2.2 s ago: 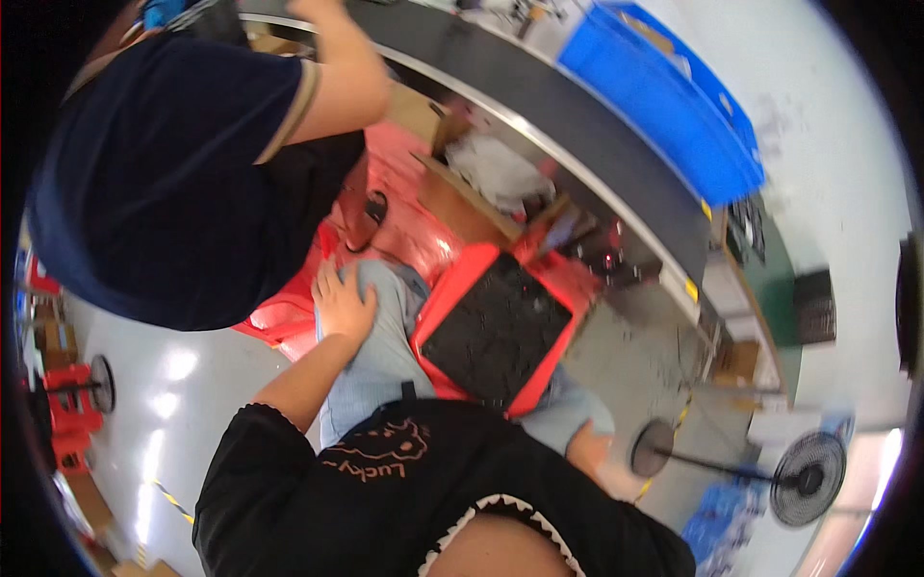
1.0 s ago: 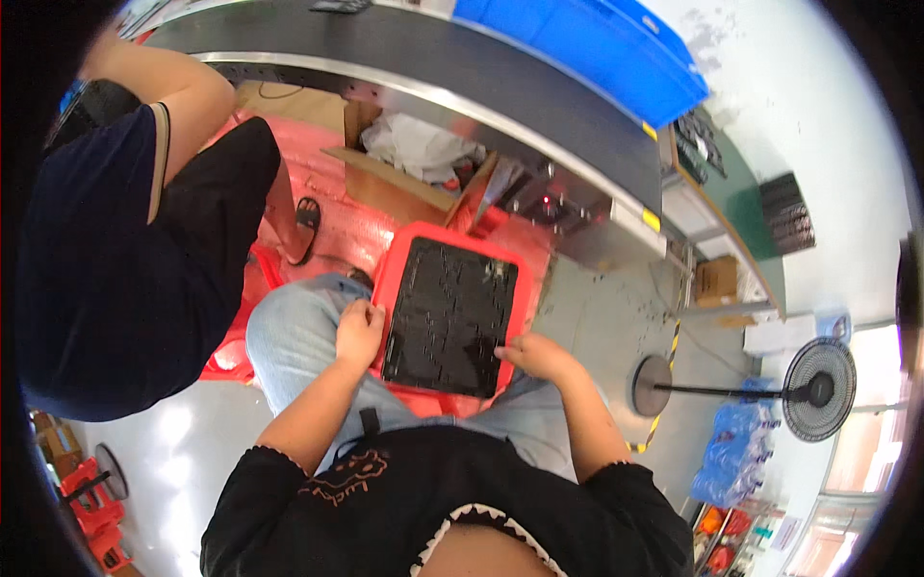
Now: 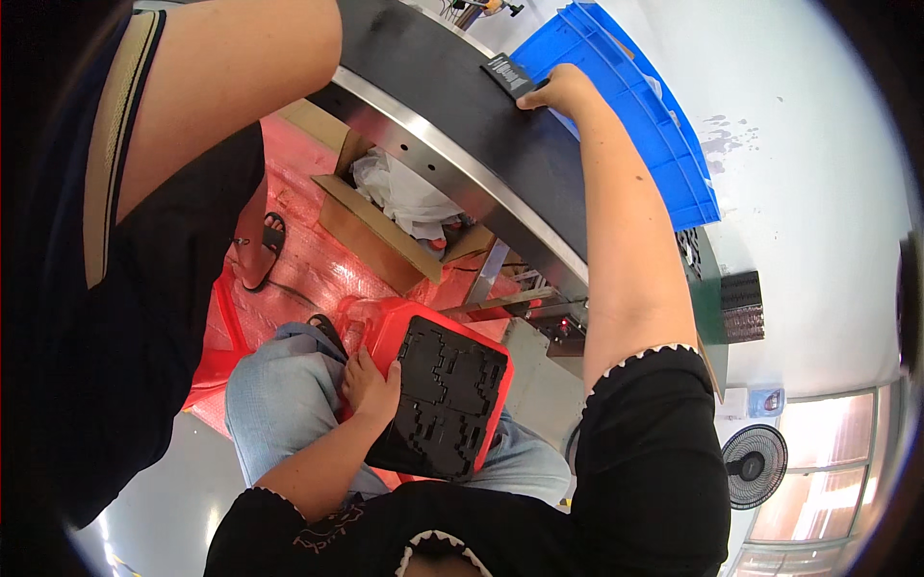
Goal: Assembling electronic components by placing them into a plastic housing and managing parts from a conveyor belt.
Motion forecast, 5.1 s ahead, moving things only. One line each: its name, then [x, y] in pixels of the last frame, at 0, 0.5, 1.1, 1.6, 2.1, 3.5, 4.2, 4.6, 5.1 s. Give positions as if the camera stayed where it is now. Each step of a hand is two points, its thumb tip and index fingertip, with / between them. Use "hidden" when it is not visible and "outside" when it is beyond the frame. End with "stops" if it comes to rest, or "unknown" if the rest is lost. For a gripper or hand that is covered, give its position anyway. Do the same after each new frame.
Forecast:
black phone battery: [510, 78] [459, 352] [426, 363] [428, 356] stops
black phone battery: hidden hidden hidden hidden [513, 81] [472, 371] [467, 382] stops
left hand: [394, 365]/[359, 348] [399, 360]/[362, 339] [421, 379]/[399, 336] [439, 406]/[439, 366] [445, 408]/[436, 369] [440, 399]/[430, 361] [436, 394]/[424, 354] [440, 397]/[426, 361] [444, 400]/[428, 364]
right hand: [524, 103]/[547, 93] [486, 337]/[495, 349] [457, 377]/[462, 369] [570, 130]/[555, 127] [519, 99]/[542, 80] [465, 394]/[491, 370] [463, 408]/[477, 386] [536, 169]/[540, 154] [496, 81]/[509, 81]

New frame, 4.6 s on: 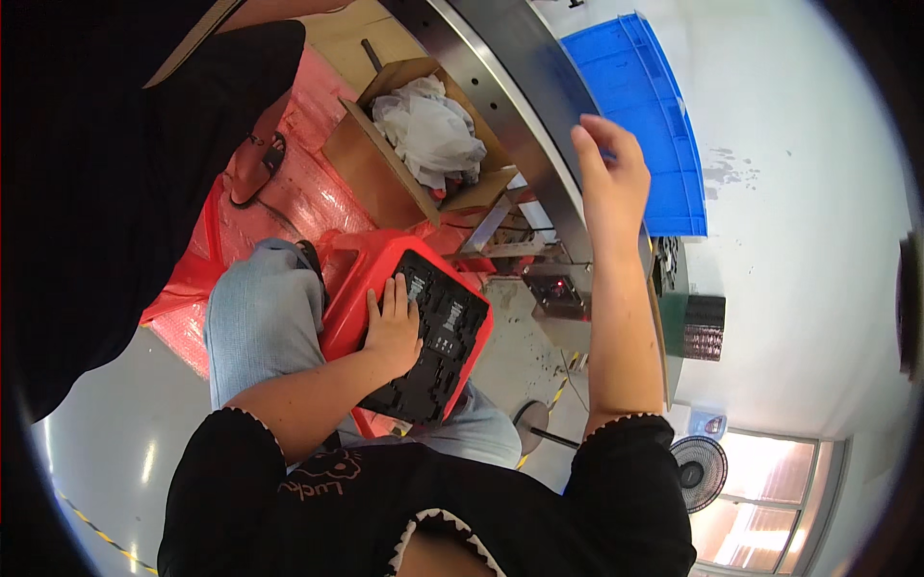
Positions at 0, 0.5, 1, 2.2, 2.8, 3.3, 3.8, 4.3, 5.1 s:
black phone battery: hidden outside [531, 14] [432, 350] [380, 371] stops
black phone battery: hidden hidden hidden hidden hidden hidden [596, 117] [616, 222] [411, 374]
black molded plastic tray: hidden hidden hidden hidden hidden hidden [503, 62] [503, 62] [423, 228]
left hand: [418, 339]/[411, 299] [422, 342]/[412, 303] [426, 346]/[416, 306] [405, 289]/[393, 262] [395, 341]/[371, 266] [378, 334]/[376, 271] [412, 324]/[396, 266] [453, 237]/[436, 206] [403, 247]/[406, 228]
right hand: [584, 134]/[588, 124] [556, 54]/[564, 59] [544, 31]/[572, 22] [449, 365]/[442, 367] [427, 382]/[419, 378] [640, 206]/[627, 200] [605, 137]/[621, 119] [635, 237]/[626, 257] [441, 389]/[428, 405]

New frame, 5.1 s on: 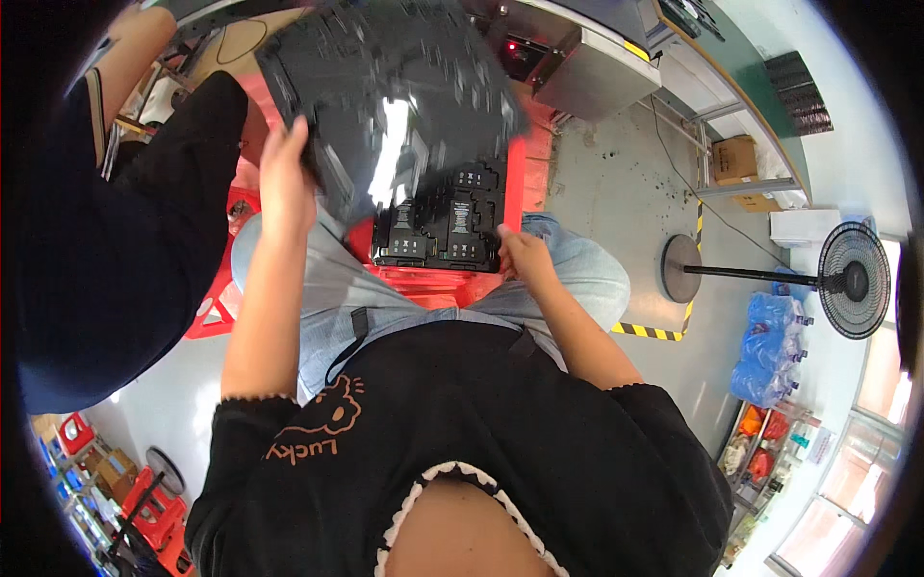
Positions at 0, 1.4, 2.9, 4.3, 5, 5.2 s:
black molded plastic tray: [390, 104] [444, 198] [431, 188] stops
black phone battery: hidden outside [388, 143] [404, 155] stops
left hand: [302, 118]/[312, 106] [396, 217]/[380, 220] [430, 208]/[416, 180] [423, 201]/[413, 170] [424, 199]/[404, 163] [429, 200]/[408, 164]
right hand: [498, 230]/[502, 255] [458, 81]/[479, 98] [433, 88]/[442, 87] [488, 183]/[509, 188] outside outside

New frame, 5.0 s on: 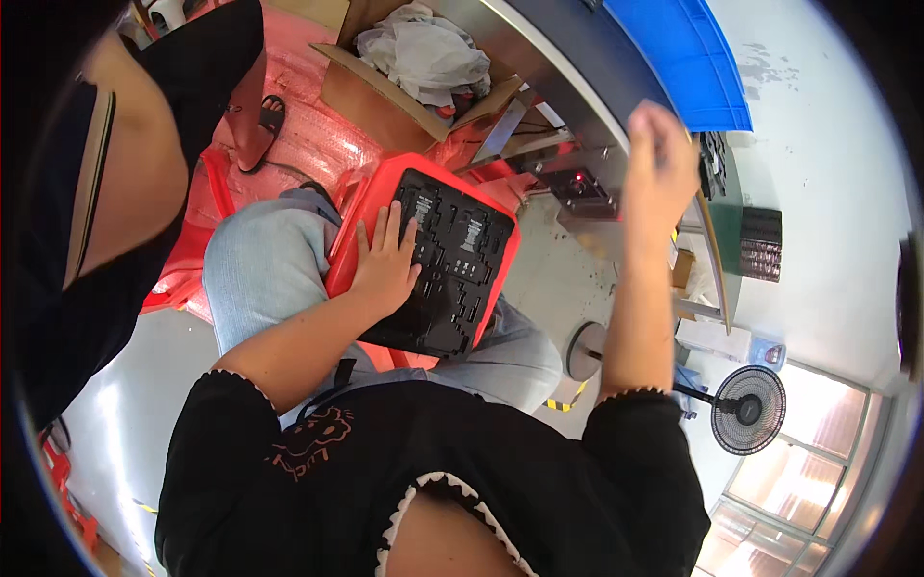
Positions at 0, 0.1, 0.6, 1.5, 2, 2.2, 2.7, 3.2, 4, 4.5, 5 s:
black phone battery: [591, 4] [591, 4] [652, 53] [399, 294] [399, 302] [399, 302] [399, 302] [399, 302] hidden hidden hidden
black phone battery: hidden hidden hidden [606, 25] [629, 59] [676, 85] [462, 318] [445, 307] hidden hidden hidden
black molded plastic tray: hidden hidden hidden hidden outside outside outside outside [536, 273] [423, 264] [427, 263]
left hand: [416, 264]/[412, 219] [420, 267]/[414, 221] [423, 266]/[417, 220] [394, 295]/[363, 224] [408, 291]/[373, 227] [404, 286]/[378, 226] [399, 295]/[405, 263] [422, 328]/[436, 298] [441, 249]/[433, 224] [422, 276]/[418, 228] [389, 240]/[379, 202]
right hand: [633, 120]/[644, 112] [639, 44]/[656, 26] [657, 68]/[681, 82] [561, 188]/[559, 188] [643, 75]/[654, 63] [675, 93]/[684, 96] [479, 333]/[472, 339] [519, 293]/[527, 312] [472, 350]/[488, 320] [464, 300]/[483, 287] [492, 278]/[503, 270]

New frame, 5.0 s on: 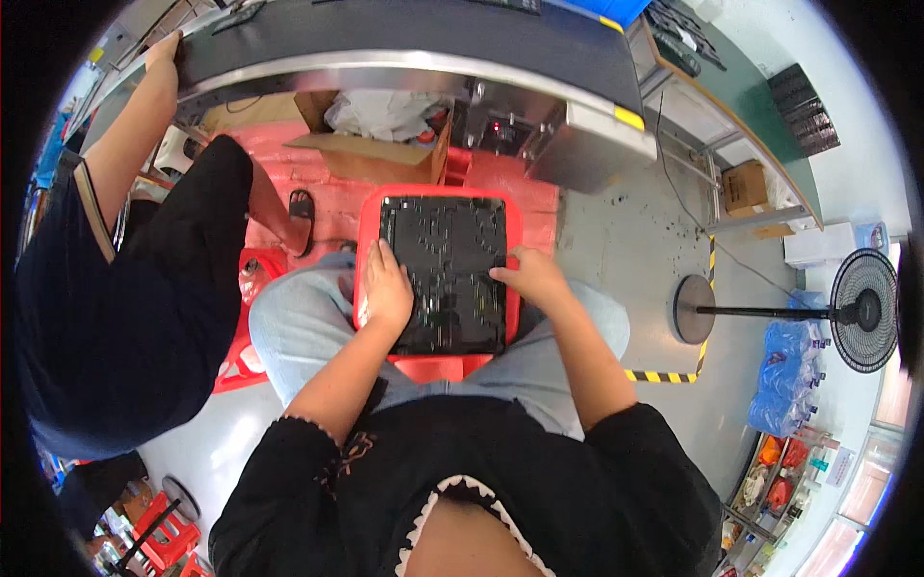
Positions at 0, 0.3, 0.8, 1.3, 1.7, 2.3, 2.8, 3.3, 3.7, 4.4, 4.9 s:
black phone battery: [508, 4] [508, 4] [605, 43] [458, 238] [460, 228] [464, 235] stops
black phone battery: hidden outside [411, 49] [419, 141] [407, 252] [409, 236] [414, 245] stops
black phone battery: hidden outside outside outside outside outside outside [480, 313] [465, 313] [463, 329] [463, 329]
black phone battery: hidden [209, 18] [209, 18] [209, 18] [209, 18] [209, 18] [209, 18] [315, 201] [411, 328] [405, 334] [405, 334]
black molded plastic tray: hidden hidden hidden [153, 93] [153, 93] [153, 93] [153, 93] [153, 93] [153, 93] [153, 93] [538, 95]
left hand: [403, 268]/[379, 241] [419, 130]/[395, 91] [491, 4]/outside [408, 180]/[385, 89] [399, 277]/[401, 217] [400, 277]/[409, 239] [450, 43]/[435, 10] [521, 32]/outside [404, 348]/[417, 293] [420, 187]/[415, 176] [459, 64]/[456, 70]
right hand: [498, 264]/[513, 252] [596, 35]/[600, 3] [623, 63]/[648, 77] [484, 247]/[486, 265] [453, 280]/[451, 256] [551, 4]/outside [596, 16]/[623, 27] [493, 331]/[497, 339] [484, 329]/[494, 338] [470, 254]/[495, 258] [472, 261]/[501, 259]

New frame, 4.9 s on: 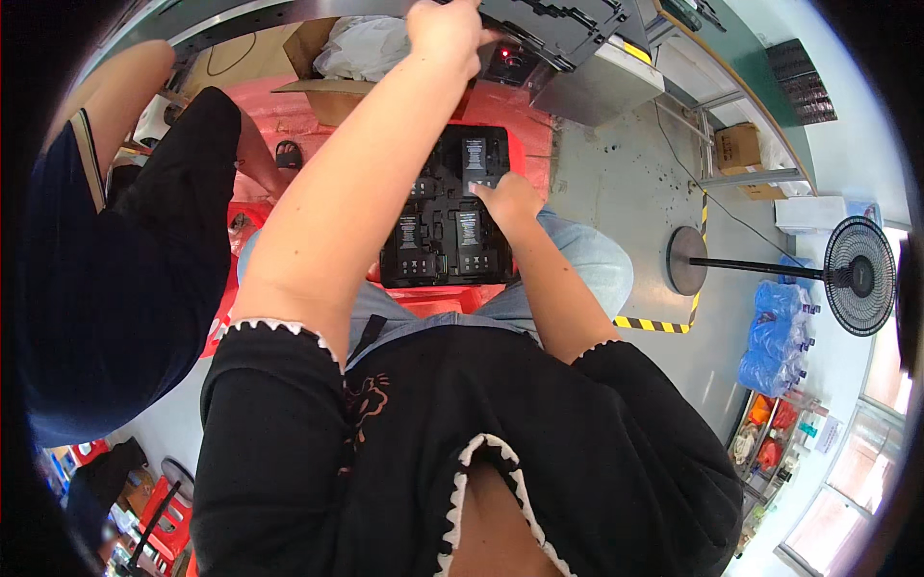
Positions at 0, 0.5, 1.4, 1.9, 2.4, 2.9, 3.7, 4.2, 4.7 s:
black molded plastic tray: [549, 23] [438, 132] [444, 198] stops
black phone battery: hidden hidden outside outside [489, 122] [468, 169] [469, 157] stops
black phone battery: hidden hidden outside outside [385, 26] [413, 166] [418, 169] [411, 157] [411, 157]
black phone battery: hidden hidden hidden hidden hidden hidden hidden outside [484, 231]
left hand: outside [337, 134]/[348, 131] [375, 197]/[366, 179] outside outside [401, 194]/[417, 121] [411, 152]/[412, 121] outside outside
right hand: [472, 192]/[501, 192] [505, 242]/[508, 248] [497, 220]/[527, 239] outside [511, 119]/[535, 133] [483, 191]/[497, 179] outside outside [500, 234]/[508, 257]

